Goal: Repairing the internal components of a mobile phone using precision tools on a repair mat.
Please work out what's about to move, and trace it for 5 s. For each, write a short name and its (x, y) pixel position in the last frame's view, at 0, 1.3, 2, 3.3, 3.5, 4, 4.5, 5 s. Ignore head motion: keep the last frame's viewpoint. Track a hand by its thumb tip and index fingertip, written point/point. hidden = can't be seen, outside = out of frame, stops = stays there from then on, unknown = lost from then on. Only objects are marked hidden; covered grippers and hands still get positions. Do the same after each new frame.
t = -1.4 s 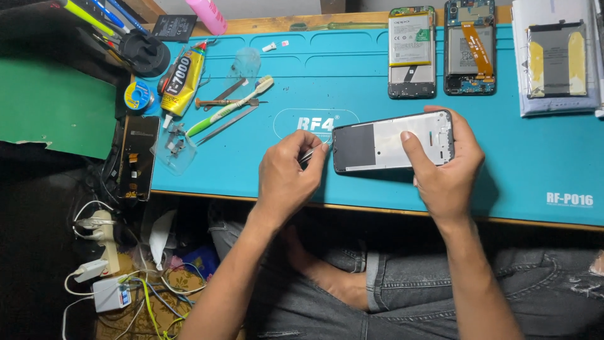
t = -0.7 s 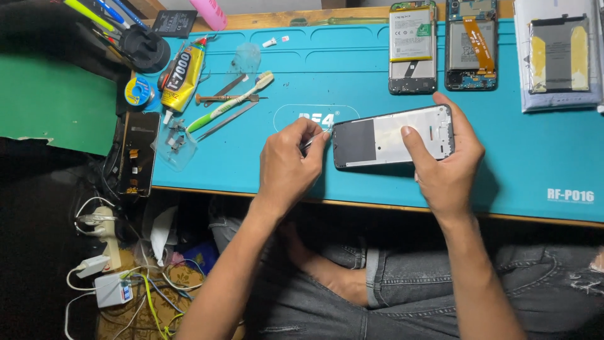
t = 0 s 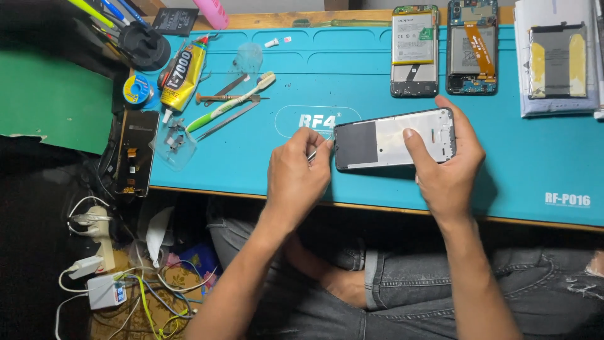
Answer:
metal tweezers: (316, 152) (311, 148) (311, 149) (311, 142) (310, 141) (307, 142) (304, 135) (306, 137)
left hand: (326, 144)/(324, 154) (318, 146)/(314, 150) (319, 145)/(315, 150) (322, 140)/(318, 144) (323, 138)/(317, 142) (319, 138)/(317, 139) stops

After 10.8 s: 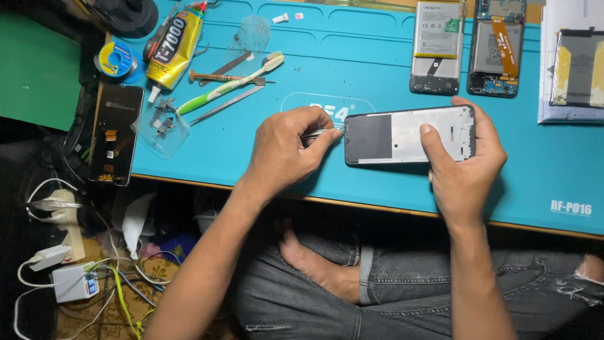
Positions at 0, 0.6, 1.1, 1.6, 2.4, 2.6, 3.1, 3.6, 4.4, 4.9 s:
metal tweezers: (319, 132) (322, 146) (330, 145) (330, 145) (329, 145) (328, 145) (326, 144) stops
left hand: (337, 132)/(326, 136) (331, 140)/(327, 147) (339, 139)/(334, 149) (340, 137)/(336, 148) (342, 138)/(340, 144) stops
right hand: (426, 125)/(451, 104) (428, 130)/(454, 115) (432, 129)/(457, 114) (433, 130)/(458, 114) (427, 134)/(455, 112) (428, 134)/(456, 112) (424, 133)/(455, 110) stops

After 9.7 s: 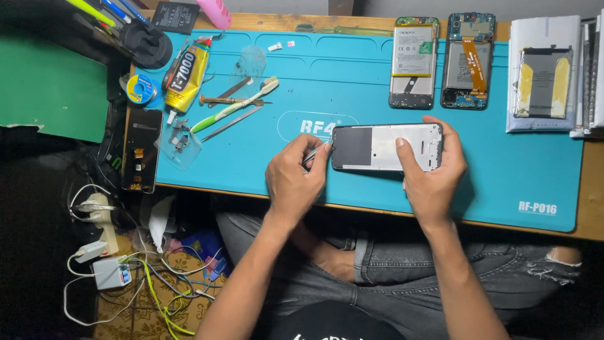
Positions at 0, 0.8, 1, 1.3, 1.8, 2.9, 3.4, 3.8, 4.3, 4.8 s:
screenless phone frame with silver plate: (387, 147) (387, 148) (386, 148) (387, 148) (387, 146) (386, 146) (383, 147) (380, 154) (352, 151) (353, 148)
metal tweezers: (314, 154) (315, 153) (315, 154) (316, 150) (315, 144) (313, 138) (298, 147) (302, 159) (298, 188) (295, 199)
left hand: (326, 147)/(322, 153) (328, 147)/(322, 153) (327, 148)/(321, 155) (328, 145)/(322, 151) (327, 143)/(321, 147) (325, 136)/(320, 138) (315, 140)/(307, 142) (321, 164)/(321, 153) (320, 189)/(316, 183) (303, 194)/(304, 195)
right hand: (397, 144)/(421, 123) (398, 144)/(422, 123) (398, 144)/(421, 122) (396, 144)/(421, 123) (396, 142)/(420, 121) (399, 138)/(420, 117) (400, 142)/(419, 117) (407, 135)/(420, 118) (347, 159)/(381, 118) (352, 155)/(381, 112)

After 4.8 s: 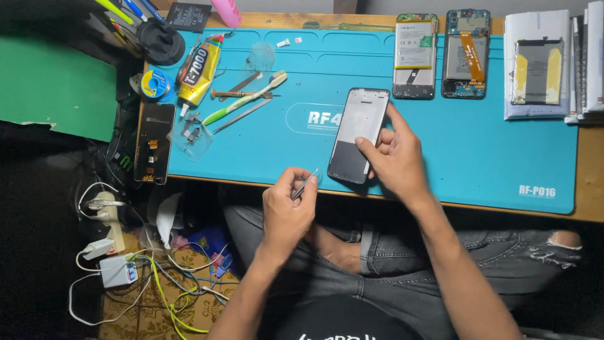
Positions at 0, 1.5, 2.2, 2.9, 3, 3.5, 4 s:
screenless phone frame with silver plate: (359, 136) (360, 117) stops
metal tweezers: (304, 185) (314, 172) stops
left hand: (312, 180)/(312, 181) (322, 166)/(319, 173) (326, 167)/(322, 174) (324, 166)/(319, 174) stops
right hand: (358, 142)/(385, 101) (358, 123)/(383, 83) (364, 125)/(394, 92) (363, 127)/(393, 93) (362, 126)/(392, 93) (362, 127)/(392, 93) (360, 122)/(390, 86)

